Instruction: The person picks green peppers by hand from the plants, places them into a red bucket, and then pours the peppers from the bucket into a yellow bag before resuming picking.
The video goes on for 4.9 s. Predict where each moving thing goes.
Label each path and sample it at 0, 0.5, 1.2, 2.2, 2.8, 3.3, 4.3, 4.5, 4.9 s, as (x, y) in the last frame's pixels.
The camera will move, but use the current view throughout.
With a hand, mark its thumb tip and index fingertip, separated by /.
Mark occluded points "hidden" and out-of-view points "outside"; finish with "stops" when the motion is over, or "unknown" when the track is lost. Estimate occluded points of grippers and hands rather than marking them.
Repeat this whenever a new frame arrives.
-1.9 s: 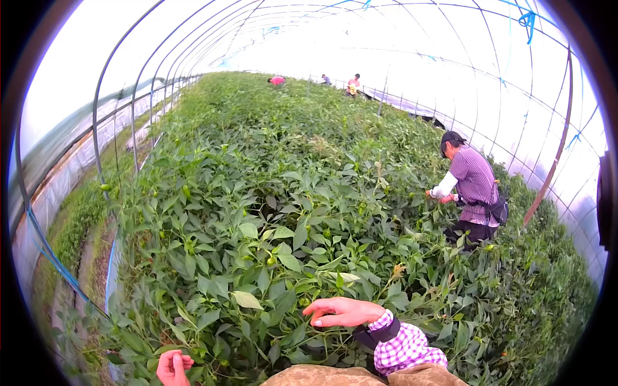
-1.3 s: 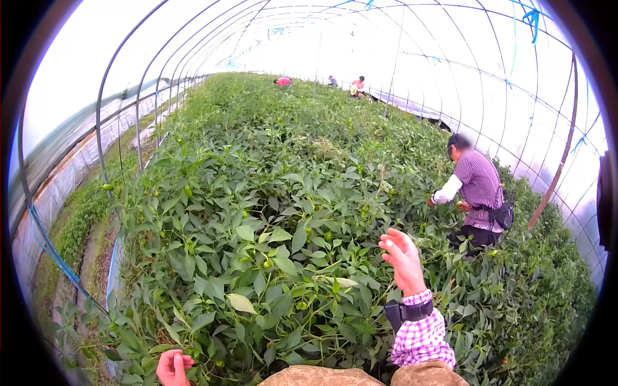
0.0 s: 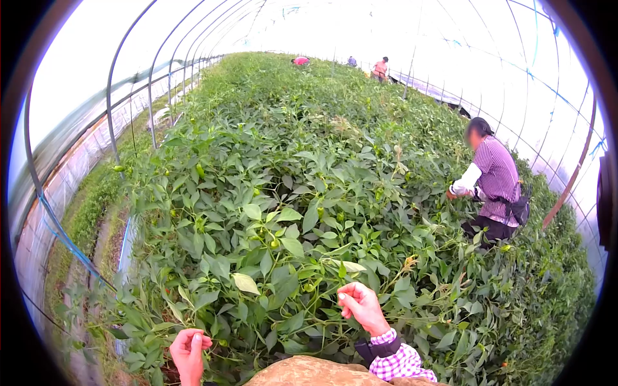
left hand: (198, 332)/(201, 330) (231, 323)/(235, 315) (253, 316)/(253, 309) (258, 322)/(259, 311) (255, 323)/(253, 314) (219, 330)/(222, 334) (229, 339)/(231, 340) (240, 344)/(241, 341) (245, 367)/(247, 366)
right hand: (341, 293)/(339, 290) (284, 303)/(291, 267) (249, 328)/(236, 286) (233, 330)/(220, 298) (235, 323)/(221, 307) (349, 197)/(358, 178) (307, 324)/(297, 307) (301, 328)/(289, 311) (276, 337)/(268, 322)

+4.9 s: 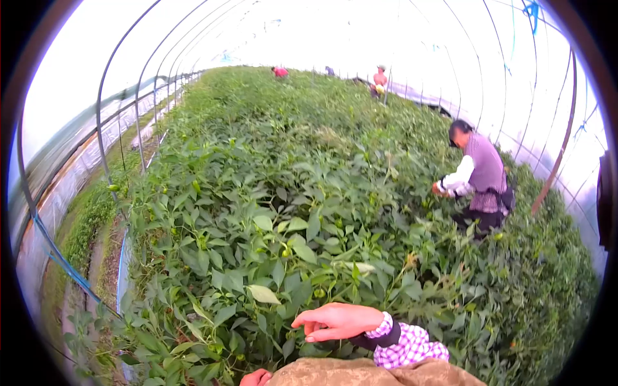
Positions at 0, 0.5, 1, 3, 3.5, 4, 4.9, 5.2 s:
left hand: (271, 376)/(271, 375) (268, 381)/(267, 377) (270, 378)/(269, 375) (254, 364)/(254, 356) (261, 381)/(260, 375) (266, 376)/(264, 374) (260, 368)/(256, 369) (251, 366)/(245, 358)
right hand: (310, 337)/(298, 324) (302, 345)/(290, 333) (301, 352)/(291, 339) (301, 329)/(291, 313) (314, 240)/(316, 210) (308, 246)/(307, 242) (285, 336)/(278, 327) (277, 352)/(269, 344)

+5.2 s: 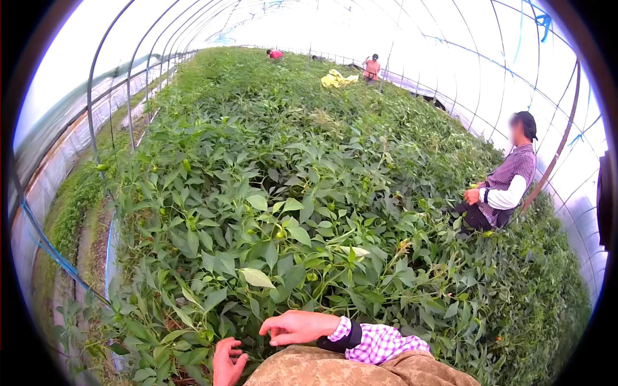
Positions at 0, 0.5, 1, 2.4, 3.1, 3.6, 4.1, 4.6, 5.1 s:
large green pepper: hidden hidden hidden hidden hidden hidden hidden (321, 368) (308, 373)
left hand: (245, 354)/(239, 346) (257, 363)/(258, 359) (257, 363)/(258, 358) (292, 324)/(297, 316) (289, 295)/(298, 283) (292, 320)/(302, 313) (315, 360)/(315, 359) (315, 351)/(313, 351) (315, 356)/(313, 353)
right hand: (273, 340)/(265, 331) (266, 349)/(257, 340) (264, 349)/(256, 339) (347, 302)/(342, 300) (309, 343)/(312, 343) (301, 334)/(304, 336) (308, 335)/(309, 336) (324, 344)/(318, 350) (318, 347)/(308, 353)

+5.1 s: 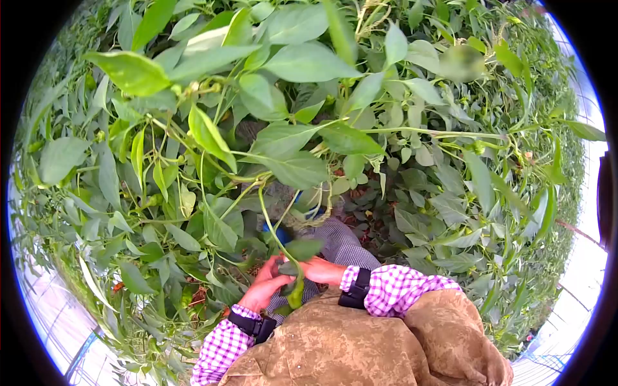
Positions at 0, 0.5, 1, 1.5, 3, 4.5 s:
large green pepper: (295, 294) (288, 302) (261, 320) (232, 337) (194, 366) outside
branched weed stalk: (365, 58) (365, 58) (365, 58) (343, 104) (367, 245) (183, 174)
left hand: (291, 274)/(288, 256) (296, 295)/(299, 273) (270, 317)/(284, 290) (229, 335)/(226, 302) outside/(212, 353) outside/(295, 336)
right hand: (289, 256)/(281, 257) (348, 160)/(350, 155) (341, 187)/(338, 180) (371, 201)/(371, 203) (326, 285)/(339, 270) (350, 216)/(358, 177)

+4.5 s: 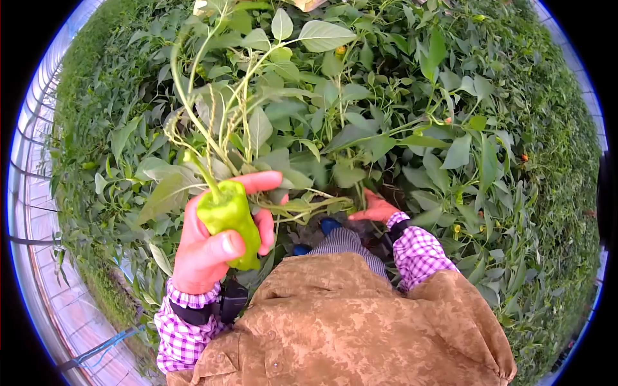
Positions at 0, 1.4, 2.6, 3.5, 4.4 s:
large green pepper: (230, 222) (200, 247) (175, 277) (266, 357) hidden
small green pepper: hidden (349, 234) (184, 277) hidden hidden
branched weed stalk: (232, 145) (190, 176) (201, 152) (222, 153) (226, 175)
left hand: (237, 238)/(269, 176) (193, 231)/(217, 200) (178, 286)/(173, 261) (260, 351)/(263, 354) (215, 344)/(217, 340)
right hand: (351, 216)/(357, 187) (360, 220)/(363, 226) (228, 229)/(236, 229) (241, 210)/(252, 213) (232, 222)/(244, 224)

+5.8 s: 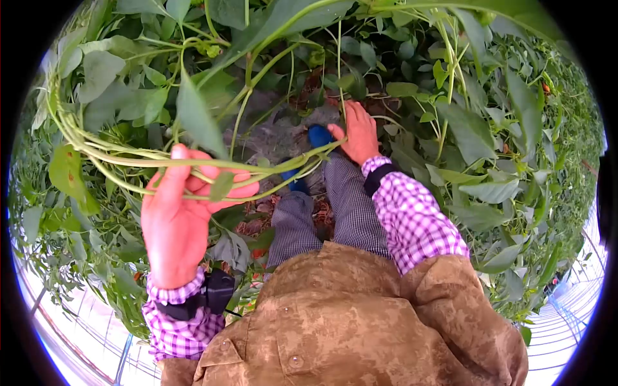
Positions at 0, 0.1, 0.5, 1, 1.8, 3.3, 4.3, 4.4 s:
branched weed stalk: (159, 159) (174, 148) (158, 163) (540, 45) hidden hidden hidden hidden
left hand: (174, 146)/(209, 160) (160, 147)/(193, 159) (88, 149)/(106, 160) unknown
right hand: (335, 127)/(351, 107) (337, 133)/(347, 131) (392, 221)/(391, 248) unknown

